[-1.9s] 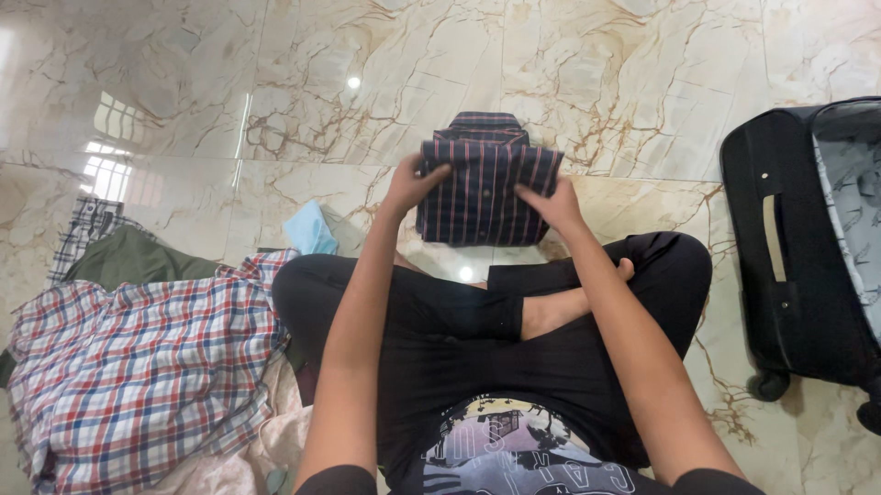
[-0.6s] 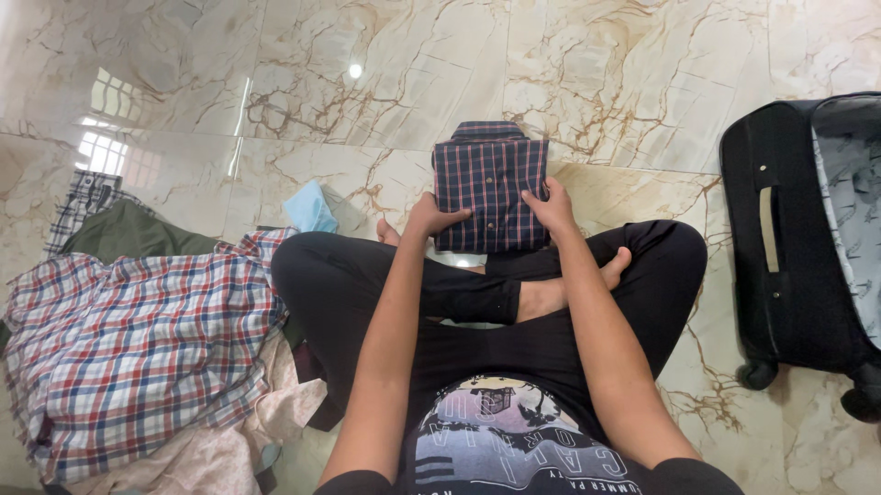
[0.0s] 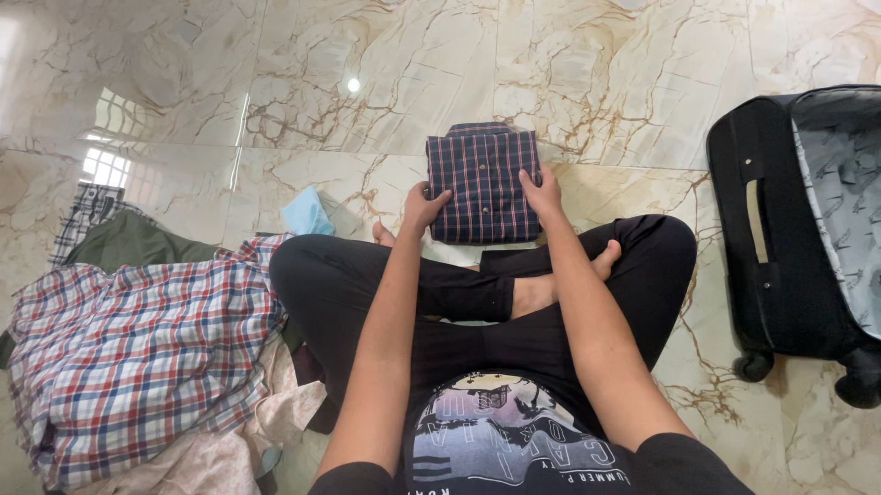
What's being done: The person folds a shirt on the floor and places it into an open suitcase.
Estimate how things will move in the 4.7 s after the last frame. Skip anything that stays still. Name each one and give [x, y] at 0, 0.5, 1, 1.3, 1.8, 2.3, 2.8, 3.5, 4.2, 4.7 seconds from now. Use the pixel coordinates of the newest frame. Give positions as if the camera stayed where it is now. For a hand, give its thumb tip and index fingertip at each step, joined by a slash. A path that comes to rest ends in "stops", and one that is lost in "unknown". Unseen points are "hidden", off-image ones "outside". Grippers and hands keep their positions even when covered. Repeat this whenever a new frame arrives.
left hand: [447, 192]/[426, 184] [437, 197]/[415, 194] [427, 203]/[421, 204] [428, 202]/[421, 203] [428, 203]/[421, 203] [427, 203]/[420, 203] [427, 202]/[419, 202] [425, 203]/[418, 204] [426, 203]/[416, 191] [469, 217]/[459, 183]
right hand: [520, 175]/[533, 164] [518, 180]/[534, 169] [514, 187]/[518, 178] [515, 194]/[527, 185] [507, 191]/[519, 189] [518, 182]/[522, 183] [528, 182]/[526, 174] [516, 190]/[521, 186] [523, 178]/[525, 179] [471, 206]/[478, 177]

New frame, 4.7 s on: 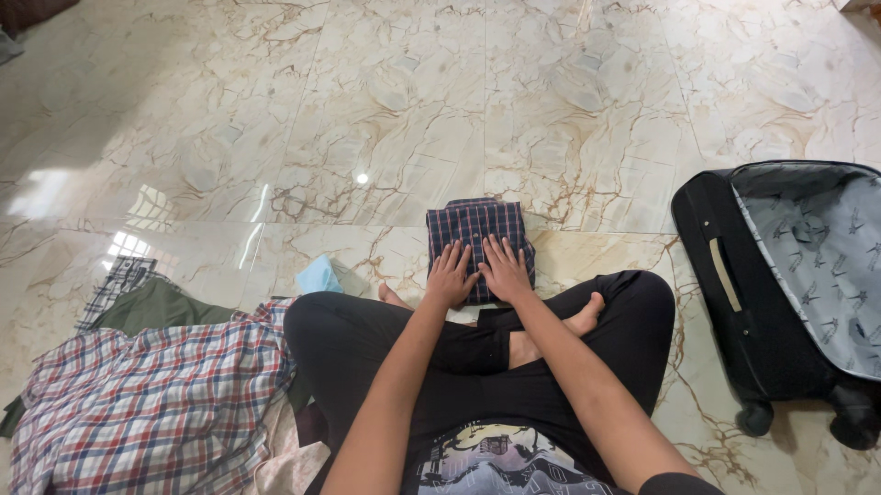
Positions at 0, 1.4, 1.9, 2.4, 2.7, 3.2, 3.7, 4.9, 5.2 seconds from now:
left hand: [478, 273]/[468, 244] [478, 270]/[464, 242] [468, 267]/[450, 242] [459, 259]/[441, 241] [453, 259]/[428, 241] [454, 273]/[433, 260] [478, 241]/[474, 215] [488, 258]/[483, 232] [479, 255]/[468, 230]
right hand: [480, 264]/[485, 238] [478, 269]/[481, 242] [485, 263]/[500, 237] [498, 253]/[513, 230] [503, 254]/[525, 233] [510, 249]/[527, 244] [478, 241]/[481, 216] [489, 246]/[492, 225] [489, 249]/[500, 226]

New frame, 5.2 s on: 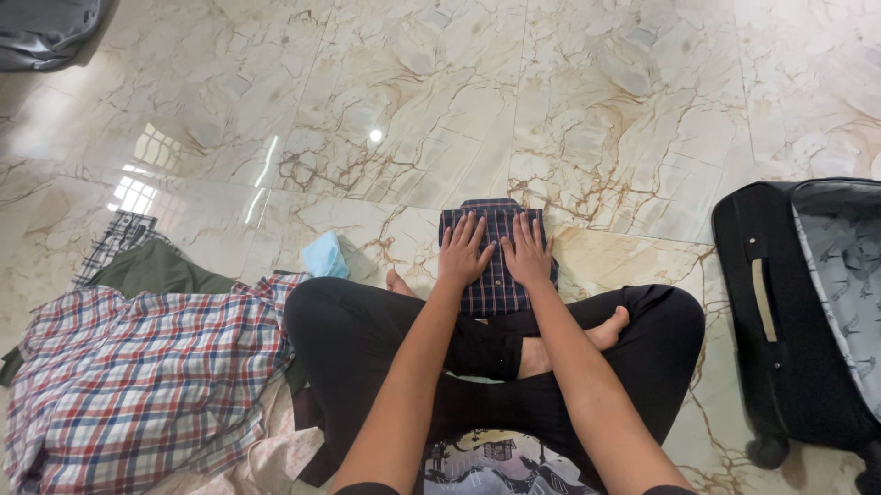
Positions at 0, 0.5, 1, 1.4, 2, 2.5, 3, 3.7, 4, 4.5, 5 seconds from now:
navy plaid shirt: [494, 256] [487, 261] [487, 260] [484, 266] [486, 264] [486, 262] [489, 254] [507, 170] [494, 238] [499, 236] [496, 250]
left hand: [492, 247]/[483, 218] [474, 249]/[451, 220] [474, 261]/[467, 232] [464, 280]/[445, 251] [469, 297]/[422, 249] [471, 277]/[425, 243] [456, 261]/[431, 239] [424, 245]/[422, 249] [431, 246]/[421, 251] [462, 253]/[439, 244] [471, 272]/[451, 276]
right hand: [503, 240]/[517, 216] [497, 246]/[513, 220] [475, 267]/[481, 239] [486, 273]/[492, 246] [473, 322]/[476, 286] [464, 324]/[474, 278] [483, 289]/[481, 267] [527, 174]/[530, 171] [510, 266]/[506, 269] [532, 257]/[550, 248] [526, 257]/[549, 249]

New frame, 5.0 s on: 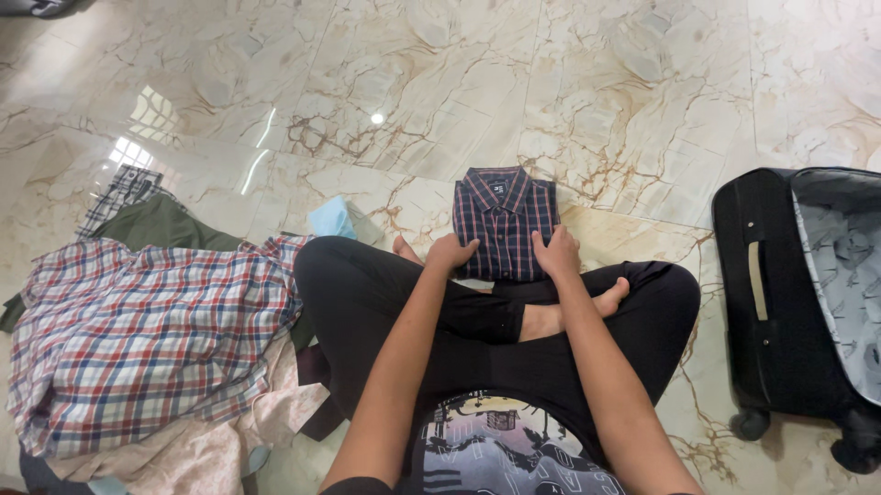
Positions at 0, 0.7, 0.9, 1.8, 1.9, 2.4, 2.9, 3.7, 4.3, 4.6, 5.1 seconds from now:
black wheeled suitcase: [809, 296] [809, 296] [809, 296] [809, 296] [809, 296] [809, 296] [809, 296] [809, 296] [809, 296] [873, 307] [836, 309]
left hand: [479, 244]/[458, 248] [470, 202]/[462, 203] [466, 200]/[468, 201] [478, 232]/[460, 241] [476, 235]/[461, 239] [470, 226]/[460, 229] [464, 226]/[460, 229] [459, 218]/[450, 227] [466, 226]/[447, 228] stops
right hand: [535, 233]/[557, 227] [543, 201]/[538, 202] [545, 199]/[542, 200] [551, 210]/[553, 218] [547, 216]/[555, 226] [551, 217]/[564, 221] [552, 218]/[568, 218] [517, 236]/[527, 224] [762, 265]/[809, 258] [759, 289]/[787, 292] [717, 286]/[734, 296]

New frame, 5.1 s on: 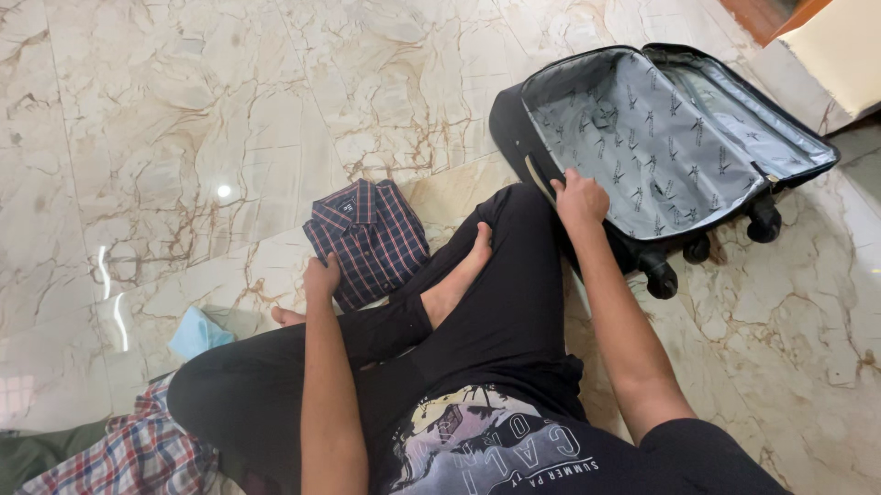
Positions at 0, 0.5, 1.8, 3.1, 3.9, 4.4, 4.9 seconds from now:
navy plaid shirt: [366, 242] [371, 238] [411, 218] [592, 135] [600, 134] [615, 134] [597, 125]
left hand: [334, 250]/[320, 263] [332, 248]/[321, 263] [348, 237]/[355, 225] [373, 252]/[376, 250] [364, 251]/[366, 254] stops
right hand: [555, 181]/[570, 181] [447, 214]/[461, 179] [443, 220]/[435, 195] [587, 146]/[589, 141] [565, 119]/[562, 84] [548, 130]/[541, 105] [537, 102]/[536, 106]

